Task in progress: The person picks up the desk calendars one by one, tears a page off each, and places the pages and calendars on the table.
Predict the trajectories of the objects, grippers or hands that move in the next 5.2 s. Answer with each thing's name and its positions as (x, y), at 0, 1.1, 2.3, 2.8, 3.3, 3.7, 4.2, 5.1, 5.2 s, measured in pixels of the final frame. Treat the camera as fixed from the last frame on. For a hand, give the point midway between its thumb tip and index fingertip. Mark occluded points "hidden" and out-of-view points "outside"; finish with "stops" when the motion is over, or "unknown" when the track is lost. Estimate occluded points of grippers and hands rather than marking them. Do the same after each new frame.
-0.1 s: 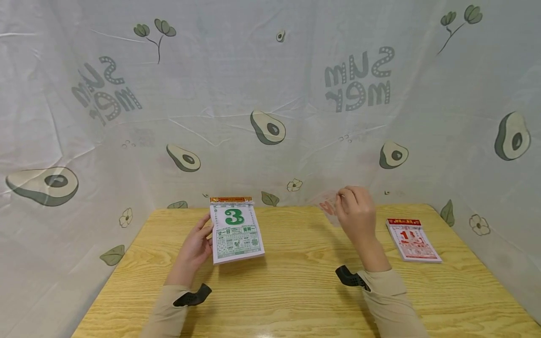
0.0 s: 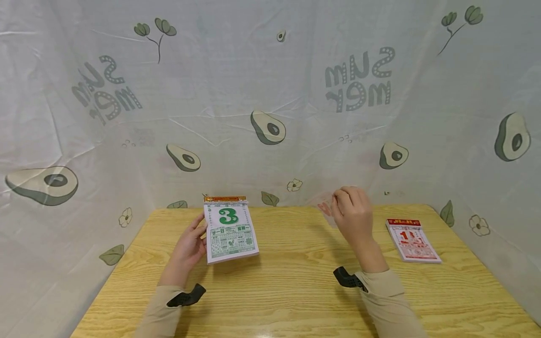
green-print tear-off calendar: (230, 229) (186, 231) (175, 237) (174, 238) (176, 240) (177, 243) (176, 246) (171, 245) (169, 246)
calendar page with red 2: (328, 209) (281, 207) (256, 234) (249, 242) (247, 245) (247, 246) (238, 246) (223, 247) (222, 247)
left hand: (211, 217) (171, 219) (162, 225) (162, 225) (164, 227) (165, 231) (168, 236) (145, 237) (142, 236)
right hand: (340, 194) (292, 205) (243, 244) (234, 255) (234, 262) (232, 267) (222, 273) (210, 275) (210, 275)

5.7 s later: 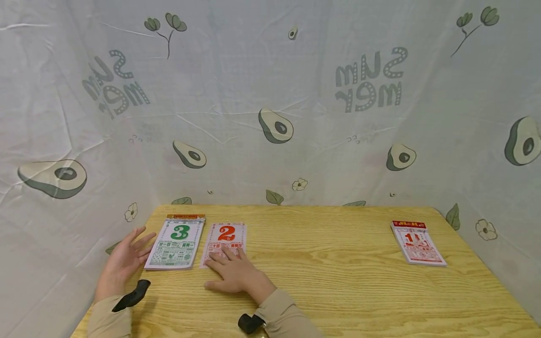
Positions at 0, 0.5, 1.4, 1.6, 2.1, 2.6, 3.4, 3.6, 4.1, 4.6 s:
left hand: (147, 227) (148, 225) (154, 211) (160, 210) (185, 210) (212, 215) (243, 222) (252, 226) (273, 228) (300, 225)
right hand: (210, 272) (207, 272) (221, 261) (228, 258) (252, 250) (272, 242) (309, 232) (318, 230) (348, 223) (376, 220)

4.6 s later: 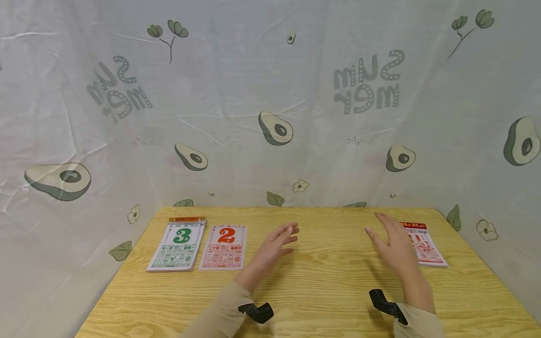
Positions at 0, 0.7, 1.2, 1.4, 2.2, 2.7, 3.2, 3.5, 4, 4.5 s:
left hand: (300, 226) (339, 221) (360, 221) (365, 222) (385, 232) (390, 235) (395, 235) (395, 236) (394, 238) (399, 237)
right hand: (376, 220) (414, 224) (444, 233) (451, 239) (454, 245) (450, 243) (448, 243) (446, 243) stops

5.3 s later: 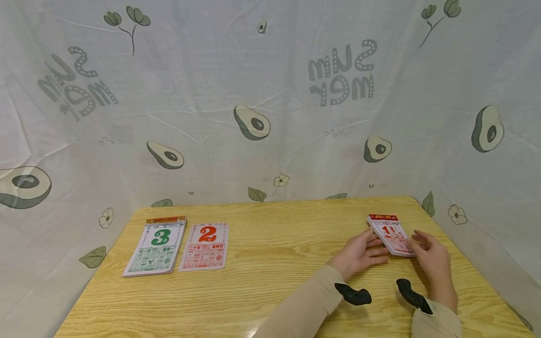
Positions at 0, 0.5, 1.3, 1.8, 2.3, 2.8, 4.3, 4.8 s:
small red tear-off calendar: (392, 236) (390, 236) (385, 238) (378, 234) (375, 228) (369, 224) (331, 216) (314, 213)
calendar page with red 1: (393, 238) (391, 237) (386, 239) (379, 235) (376, 229) (370, 225) (332, 217) (314, 215)
left hand: (382, 230) (383, 234) (378, 241) (372, 239) (367, 235) (359, 231) (321, 218) (304, 215)
right hand: (416, 235) (414, 234) (412, 232) (405, 229) (401, 225) (395, 222) (355, 216) (337, 217)

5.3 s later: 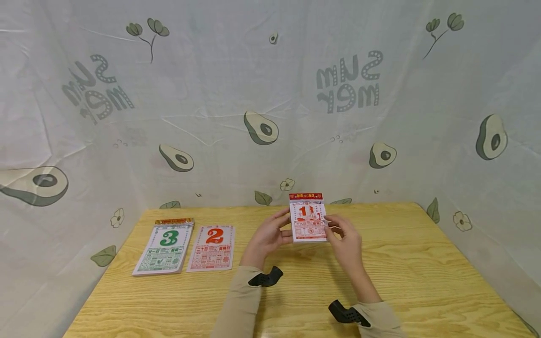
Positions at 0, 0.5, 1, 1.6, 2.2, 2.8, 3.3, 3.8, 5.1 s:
small red tear-off calendar: (309, 218) (301, 220) (297, 221) (300, 219) (301, 221) (304, 222) (308, 225) (309, 228) (321, 243)
calendar page with red 1: (309, 220) (301, 222) (297, 223) (300, 221) (301, 222) (303, 223) (307, 223) (309, 222) (326, 224)
left hand: (296, 210) (290, 209) (287, 210) (289, 210) (291, 211) (294, 212) (299, 214) (301, 214) (312, 226)
right hand: (330, 223) (322, 225) (316, 226) (300, 241) (300, 242) (306, 238) (316, 230) (320, 226) (345, 217)

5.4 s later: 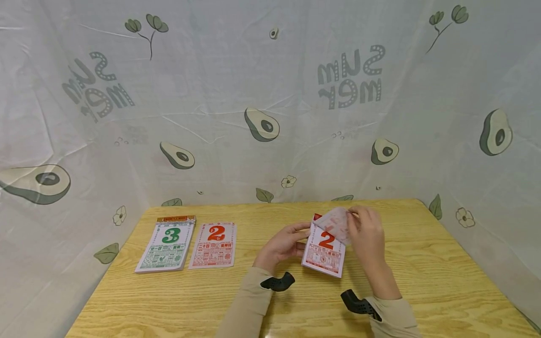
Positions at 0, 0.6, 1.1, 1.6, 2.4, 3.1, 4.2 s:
calendar page with red 1: (334, 223) (338, 225) (338, 224) (336, 223) (339, 220) (342, 223) (349, 218)
right hand: (354, 212) (360, 213) (359, 213) (357, 214) (363, 212) (366, 212) (374, 211)

